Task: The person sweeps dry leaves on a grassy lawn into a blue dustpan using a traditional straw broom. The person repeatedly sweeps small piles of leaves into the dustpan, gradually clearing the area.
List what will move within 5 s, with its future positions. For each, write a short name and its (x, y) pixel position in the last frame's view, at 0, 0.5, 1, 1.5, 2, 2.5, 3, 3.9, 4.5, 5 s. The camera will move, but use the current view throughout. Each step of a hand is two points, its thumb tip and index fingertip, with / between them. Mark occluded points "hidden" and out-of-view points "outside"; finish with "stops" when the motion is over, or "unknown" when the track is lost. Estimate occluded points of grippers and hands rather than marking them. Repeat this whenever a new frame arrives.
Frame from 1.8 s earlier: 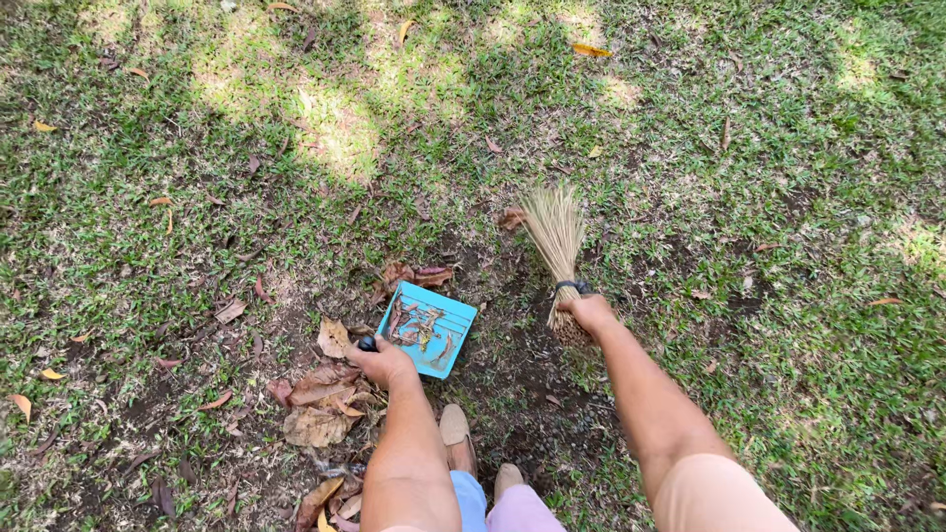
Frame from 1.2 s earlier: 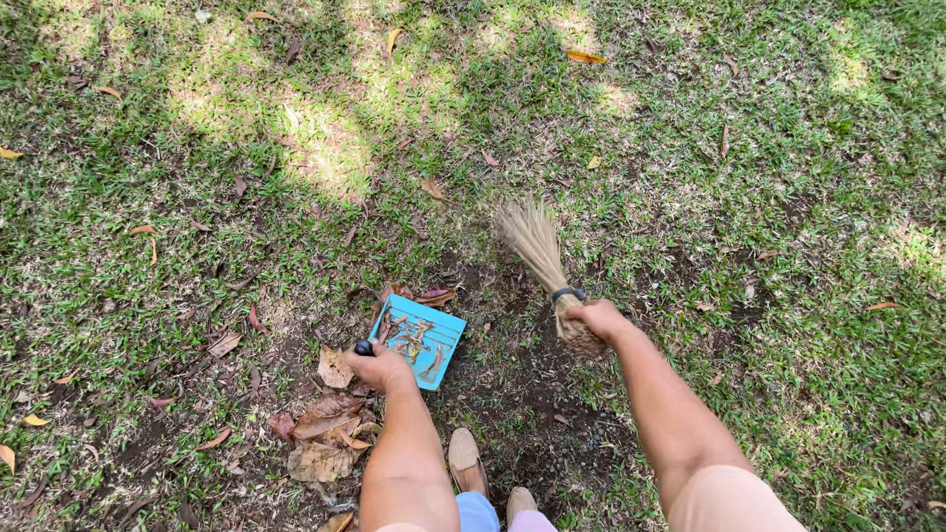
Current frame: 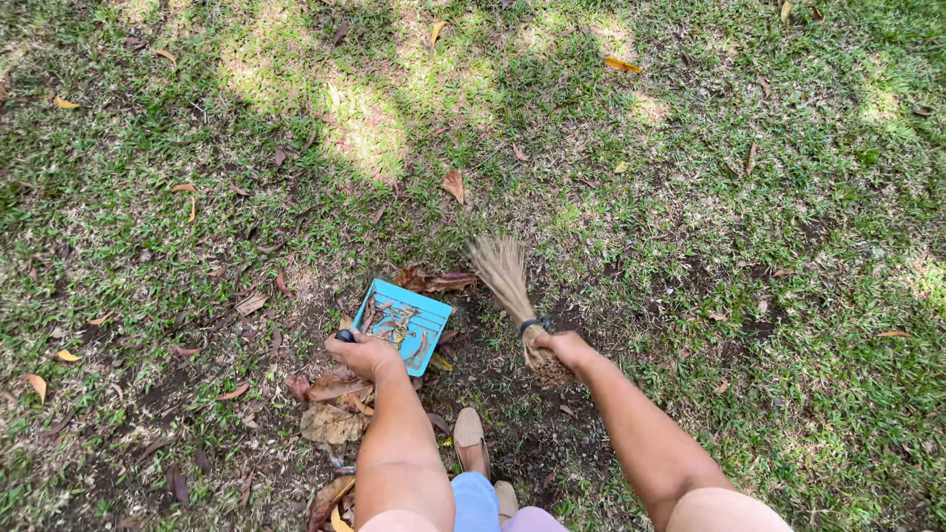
blue long-handled dustpan: (404, 325) (379, 355) (376, 393) (356, 388) (338, 412) (337, 427) (336, 438) (350, 493) (344, 513) outside
straw broom: (516, 303) (475, 308) (472, 316) (432, 341) (419, 379) (434, 391) (475, 388) (428, 450) (435, 469) (427, 502)
left hand: (353, 333)/(335, 336) (324, 360)/(306, 367) (311, 394)/(289, 400) (292, 396)/(270, 401) (281, 406)/(265, 413) (281, 417)/(262, 419) (284, 434)/(263, 437) (289, 492)/(268, 496) (280, 523)/(260, 525) outside
right hand: (536, 342)/(536, 350) (503, 346)/(501, 358) (523, 361)/(519, 371) (511, 394)/(502, 399) (474, 428)/(471, 438) (464, 431)/(460, 441) (501, 446)/(498, 453) (495, 511)/(492, 517) outside outside

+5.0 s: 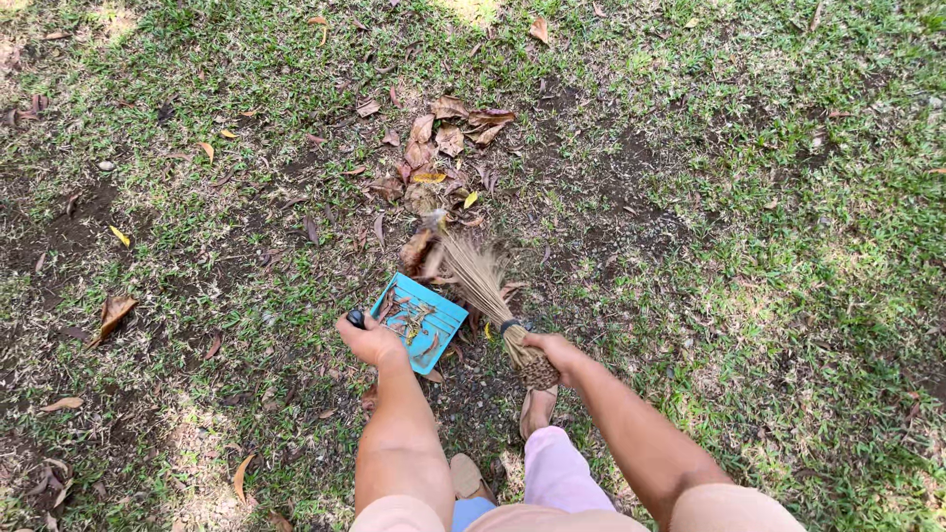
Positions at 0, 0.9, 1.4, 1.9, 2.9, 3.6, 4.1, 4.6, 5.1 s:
blue long-handled dustpan: (418, 321) (418, 364) (419, 373) (417, 376) (361, 421) (357, 439) (376, 411) (395, 362) (409, 325)
straw broom: (491, 303) (527, 333) (518, 331) (505, 345) (484, 389) (443, 406) (425, 376) (452, 344) (465, 309)
left hand: (366, 316)/(351, 316) (368, 352)/(352, 351) (361, 371)/(342, 371) (362, 376)/(343, 379) (313, 417)/(295, 416) (301, 433)/(283, 435) (320, 407)/(300, 410) (347, 363)/(327, 368) (370, 331)/(352, 332)
right hand: (527, 338)/(521, 351) (576, 401)/(568, 404) (538, 385)/(545, 377) (532, 392)/(530, 394) (520, 469)/(515, 466) (459, 479)/(455, 482) (487, 454)/(481, 454) (519, 407)/(512, 407) (485, 365)/(486, 364)

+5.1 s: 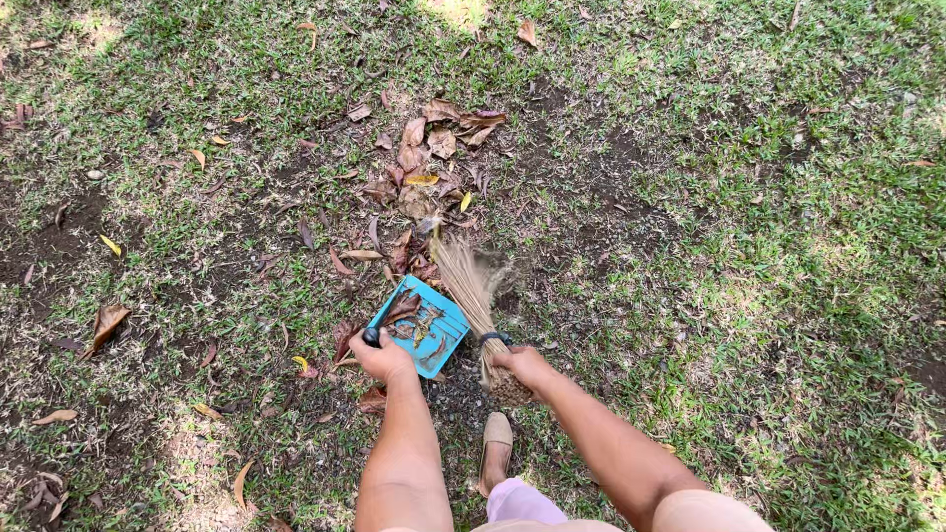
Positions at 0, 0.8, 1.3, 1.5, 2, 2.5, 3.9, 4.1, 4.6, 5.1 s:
blue long-handled dustpan: (420, 325) (434, 306) (417, 296) (420, 291) (420, 293) (425, 291) (434, 270) (435, 265) (422, 241) (401, 208)
straw broom: (475, 306) (499, 287) (456, 285) (491, 272) (469, 284) (503, 267) (460, 236) (493, 224) (509, 210) (463, 206)
left hand: (382, 332)/(365, 334) (393, 300)/(377, 304) (389, 292)/(372, 294) (389, 290)/(372, 291) (386, 288)/(370, 290) (386, 284)/(368, 287) (398, 262)/(383, 265) (394, 254)/(378, 256) (378, 229)/(364, 232) (368, 219)/(355, 221)
right hand: (497, 359)/(497, 359) (549, 350)/(545, 346) (513, 347)/(510, 343) (530, 344)/(526, 339) (522, 341)/(519, 338) (509, 315)/(517, 314) (522, 290)/(512, 285) (542, 287)/(539, 281) (558, 264)/(550, 265) (516, 259)/(510, 265)

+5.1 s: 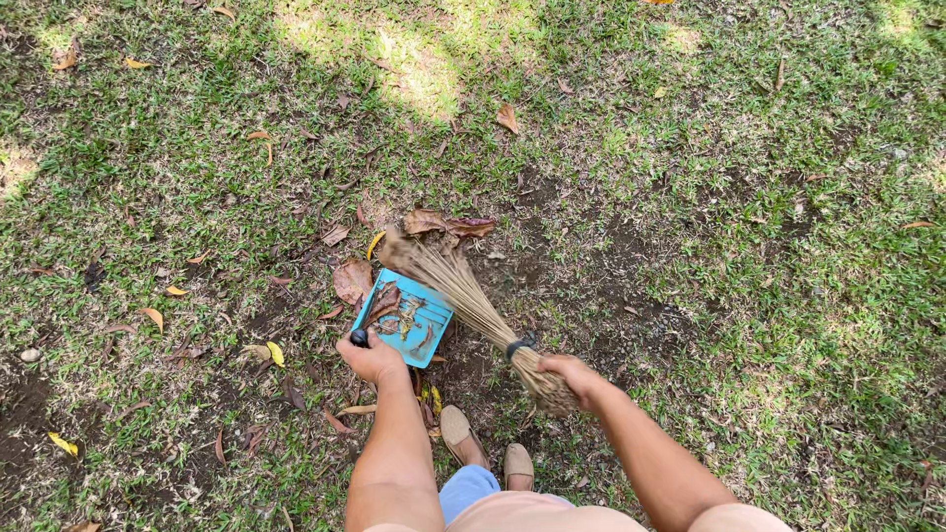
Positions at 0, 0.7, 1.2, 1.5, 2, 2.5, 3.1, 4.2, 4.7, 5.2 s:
blue long-handled dustpan: (405, 316) (426, 313) (423, 303) (423, 292) (435, 273) (435, 272) (441, 262) (434, 258) (433, 264) (434, 290)
straw broom: (475, 310) (484, 300) (483, 287) (521, 260) (502, 256) (503, 263) (585, 192) (511, 207) (506, 239) (493, 253)
left hand: (370, 333)/(356, 337) (381, 312)/(365, 318) (377, 308)/(361, 316) (379, 303)/(356, 310) (395, 288)/(376, 291) (407, 285)/(391, 292) (406, 275)/(390, 283) (400, 273)/(386, 278) (396, 282)/(382, 290) (394, 314)/(378, 323)
right hand: (541, 368)/(533, 371) (534, 343)/(528, 347) (511, 321)/(509, 329) (582, 322)/(576, 320) (565, 308)/(556, 309) (534, 309)/(531, 309) (593, 236)/(594, 237) (585, 276)/(581, 267) (554, 293)/(556, 284) (528, 289)/(528, 295)

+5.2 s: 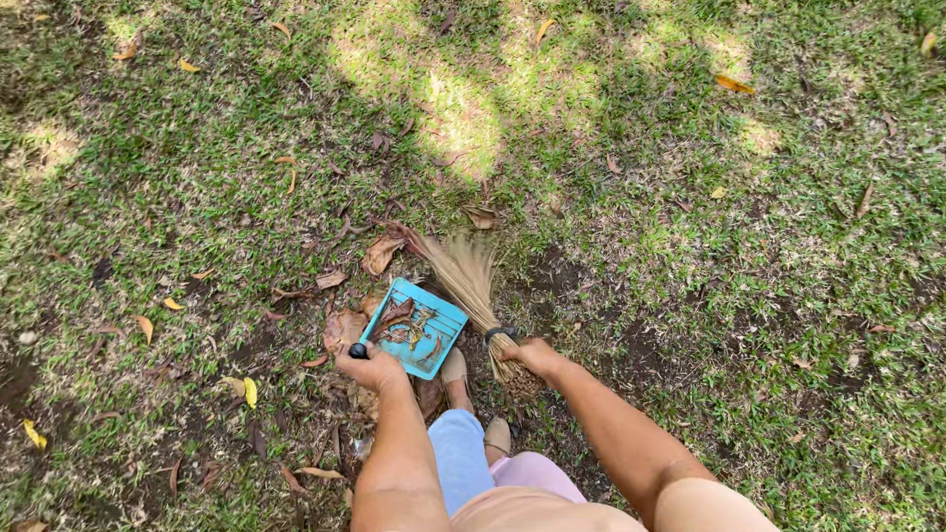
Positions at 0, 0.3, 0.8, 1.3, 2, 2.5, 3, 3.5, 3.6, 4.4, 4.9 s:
blue long-handled dustpan: (414, 327) (407, 357) (388, 366) (359, 375) (299, 443) (329, 452) (350, 483) (342, 513) (338, 519) outside outside
straw broom: (479, 304) (474, 299) (448, 332) (424, 351) (386, 401) (416, 429) (468, 457) (472, 459) (456, 480) outside outside
left hand: (367, 343)/(350, 348) (346, 378)/(329, 384) (321, 390)/(303, 396) (272, 413)/(253, 420) (221, 479)/(195, 482) (247, 493)/(220, 501) (276, 513)/(255, 523) outside outside outside outside
right hand: (506, 351)/(506, 356) (532, 356)/(526, 359) (514, 383)/(507, 387) (487, 401)/(481, 407) (466, 467)/(460, 467) (460, 494)/(456, 497) (481, 504)/(480, 513) (503, 524)/(503, 527) (476, 531)/outside outside outside

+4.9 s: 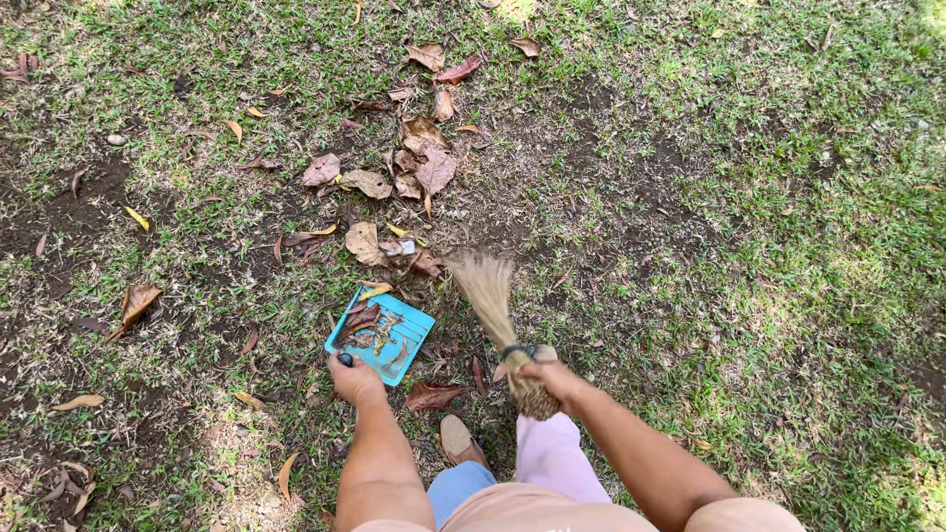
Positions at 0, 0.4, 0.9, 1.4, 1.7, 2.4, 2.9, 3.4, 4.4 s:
blue long-handled dustpan: (380, 332) (373, 334) (361, 332) (367, 339) (363, 344) (351, 348) (339, 372) (348, 379) (277, 475)
straw broom: (498, 325) (515, 296) (437, 317) (468, 286) (440, 297) (454, 315) (443, 332) (431, 356) (483, 445)
left hand: (356, 356)/(335, 352) (354, 355)/(332, 352) (346, 356)/(325, 353) (343, 360)/(321, 359) (338, 360)/(317, 359) (310, 378)/(288, 376) (296, 395)/(273, 395) (287, 412)/(268, 420) (230, 489)/(206, 484)
right hand: (520, 368)/(518, 372) (559, 351)/(552, 356) (505, 371)/(500, 367) (472, 327)/(479, 331) (498, 348)/(493, 344) (517, 375)/(515, 368) (512, 385)/(504, 382) (506, 404)/(502, 410) (502, 519)/(500, 516)

